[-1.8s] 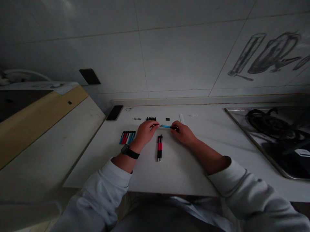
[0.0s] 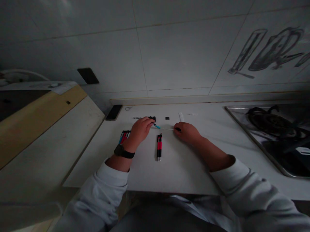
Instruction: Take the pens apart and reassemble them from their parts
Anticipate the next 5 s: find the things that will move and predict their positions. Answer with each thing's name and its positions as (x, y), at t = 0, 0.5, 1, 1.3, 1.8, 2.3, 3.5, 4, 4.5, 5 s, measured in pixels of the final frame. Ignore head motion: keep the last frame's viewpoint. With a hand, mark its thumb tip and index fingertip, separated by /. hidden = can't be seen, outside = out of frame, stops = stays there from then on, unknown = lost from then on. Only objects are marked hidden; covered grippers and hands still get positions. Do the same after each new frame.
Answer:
blue pen barrel: (156, 126) (139, 126) (133, 138) stops
black pen grip: (178, 130) (178, 129) (179, 129) (179, 129) (177, 129) (163, 131) (157, 129) stops
thin white ink refill: (168, 130) (170, 129) (170, 128) (171, 129) (170, 122) (172, 125) (180, 117) (186, 118) stops
left hand: (153, 124)/(156, 123) (136, 120)/(136, 120) (138, 130)/(138, 131) (137, 133)/(136, 132) (138, 131)/(138, 129) (167, 133)/(167, 130) (162, 130)/(162, 128) stops
right hand: (176, 130)/(175, 131) (175, 130)/(175, 131) (175, 130)/(175, 131) (176, 129)/(175, 130) (172, 125)/(172, 127) (168, 128)/(169, 128) (178, 117)/(179, 118) (186, 118)/(186, 114) (187, 121)/(185, 119) (186, 121)/(184, 119)

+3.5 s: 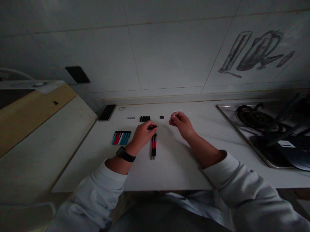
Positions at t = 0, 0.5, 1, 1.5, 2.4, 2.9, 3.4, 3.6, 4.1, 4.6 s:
black pen grip: (152, 128) (152, 128) (152, 128) (152, 128) (149, 123) (149, 123) (149, 123) stops
thin white ink refill: (173, 116) (180, 116) (179, 117) (178, 117) hidden hidden hidden hidden hidden (177, 116)
small pen spring: (158, 126) (158, 127) (158, 127) (158, 127) (158, 119) (165, 116) stops
left hand: (157, 129)/(156, 127) (156, 129)/(156, 127) (156, 129)/(156, 128) (156, 130)/(156, 128) (154, 124)/(153, 121) (153, 124)/(153, 122) (153, 124)/(153, 122) (153, 124)/(153, 122) (152, 123)/(152, 120) (151, 122)/(151, 120)
right hand: (172, 116)/(173, 117) (180, 117)/(180, 113) (181, 120)/(180, 118) (180, 120)/(178, 118) (161, 117)/(161, 118) (167, 115)/(167, 116) (168, 116)/(166, 115) (167, 117)/(165, 116) (165, 116)/(163, 115) (160, 126)/(158, 126)

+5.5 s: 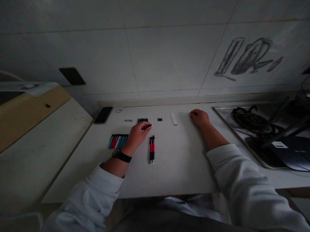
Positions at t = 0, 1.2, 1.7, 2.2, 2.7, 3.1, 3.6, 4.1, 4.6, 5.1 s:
black pen grip: (147, 126) (149, 128) (154, 130) (157, 129) (156, 127) (157, 129) (158, 126) (156, 128) stops
silver pen tip: hidden hidden hidden (152, 129) (150, 128) (152, 128) (136, 124) (124, 120) (125, 121) hidden
left hand: (150, 127)/(150, 125) (154, 129)/(154, 127) (157, 133)/(156, 127) (153, 128)/(151, 133) (151, 127)/(149, 132) (151, 127)/(149, 132) (138, 119)/(137, 125) (124, 123)/(125, 124) (124, 122)/(124, 123) (148, 132)/(153, 125)
right hand: (191, 115)/(190, 114) (187, 108)/(185, 108) (158, 127)/(161, 134) (159, 126)/(161, 134) (157, 129)/(158, 129) (158, 129)/(157, 130) (159, 127)/(160, 126) (158, 129)/(158, 128) stops

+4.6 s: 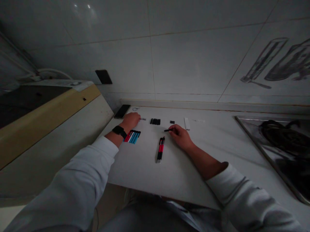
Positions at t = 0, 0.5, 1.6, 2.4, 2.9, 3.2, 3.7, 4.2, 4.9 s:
black pen grip: (168, 130) (167, 132) (161, 121) stops
red pen barrel: (162, 146) (162, 146) (162, 146) (162, 147) (171, 145) (176, 140) (167, 129) stops
black pen grip: (160, 157) (160, 157) (160, 157) (161, 157) (165, 156) (178, 154) (177, 131) stops
left hand: (139, 120)/(139, 121) (160, 132)/(165, 127) (162, 125)/(164, 120) (163, 122)/(168, 115) (161, 128)/(164, 126) (164, 132)/(167, 127) (160, 129)/(161, 127) stops
right hand: (170, 132)/(169, 130) (170, 132)/(169, 129) (170, 130)/(170, 125) (166, 146)/(162, 144) (167, 147)/(171, 144) (176, 141)/(174, 136) (176, 132)/(174, 130) (175, 131)/(173, 132) (174, 132)/(174, 129)

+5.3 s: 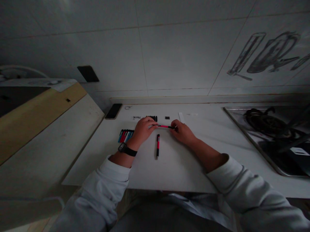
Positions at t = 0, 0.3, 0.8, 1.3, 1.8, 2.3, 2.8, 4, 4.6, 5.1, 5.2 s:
red pen barrel: (162, 126) (162, 127) (162, 127) (160, 125) (153, 127) (138, 123) (138, 135) hidden (135, 137) stops
black pen grip: (173, 128) (173, 128) (173, 128) (175, 127) (177, 129) (177, 128) (177, 128) (169, 131) (161, 130) (157, 130) (157, 130)
thin white ink refill: hidden hidden hidden (168, 126) (166, 128) (167, 128) (168, 128) (171, 120) (174, 122) (181, 116) (187, 112)
left hand: (158, 126)/(159, 124) (158, 127)/(159, 125) (158, 127)/(159, 125) (156, 125)/(159, 123) (152, 126)/(153, 125) (135, 118)/(134, 117) (141, 129)/(142, 129) (157, 129)/(157, 125) (165, 132)/(166, 129) (162, 130)/(162, 130) (162, 130)/(162, 130)
right hand: (171, 129)/(171, 127) (170, 129)/(170, 128) (170, 130)/(169, 129) (172, 128)/(169, 128) (174, 129)/(173, 130) (174, 129)/(173, 129) (174, 129)/(173, 129) (169, 125)/(170, 126) (171, 123)/(173, 125) (178, 117)/(179, 119) (184, 114)/(184, 114)

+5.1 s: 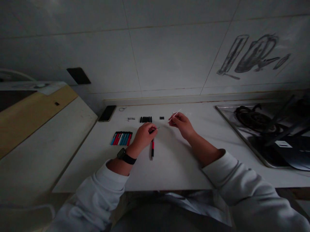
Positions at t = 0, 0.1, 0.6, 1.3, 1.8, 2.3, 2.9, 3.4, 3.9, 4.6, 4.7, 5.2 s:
black pen grip: (152, 130) (152, 131) (152, 131) (153, 131) (152, 129) (149, 126) (147, 126) (146, 126) (146, 126) (159, 124) (159, 124) (157, 127)
thin white ink refill: (174, 116) (180, 111) (179, 118) stops
small pen spring: (157, 128) (158, 128) (158, 129) (159, 128) (159, 126) (167, 113) (166, 117) stops
left hand: (156, 130)/(156, 130) (156, 130)/(156, 130) (157, 131)/(157, 131) (157, 131)/(157, 131) (157, 129)/(157, 129) (154, 125)/(154, 125) (151, 124)/(152, 124) (151, 124)/(151, 123) (151, 124)/(151, 123) (154, 126)/(154, 126) (154, 126)/(154, 127) (153, 125)/(151, 130)
right hand: (172, 116)/(172, 118) (178, 114)/(178, 114) (181, 117)/(180, 117) (181, 120)/(179, 118) (162, 125)/(161, 123) (167, 112)/(167, 112) (168, 117)/(167, 116) (166, 118)/(166, 117) (167, 117)/(166, 117) (162, 122)/(163, 129) (162, 121)/(163, 129) (160, 126)/(161, 129)

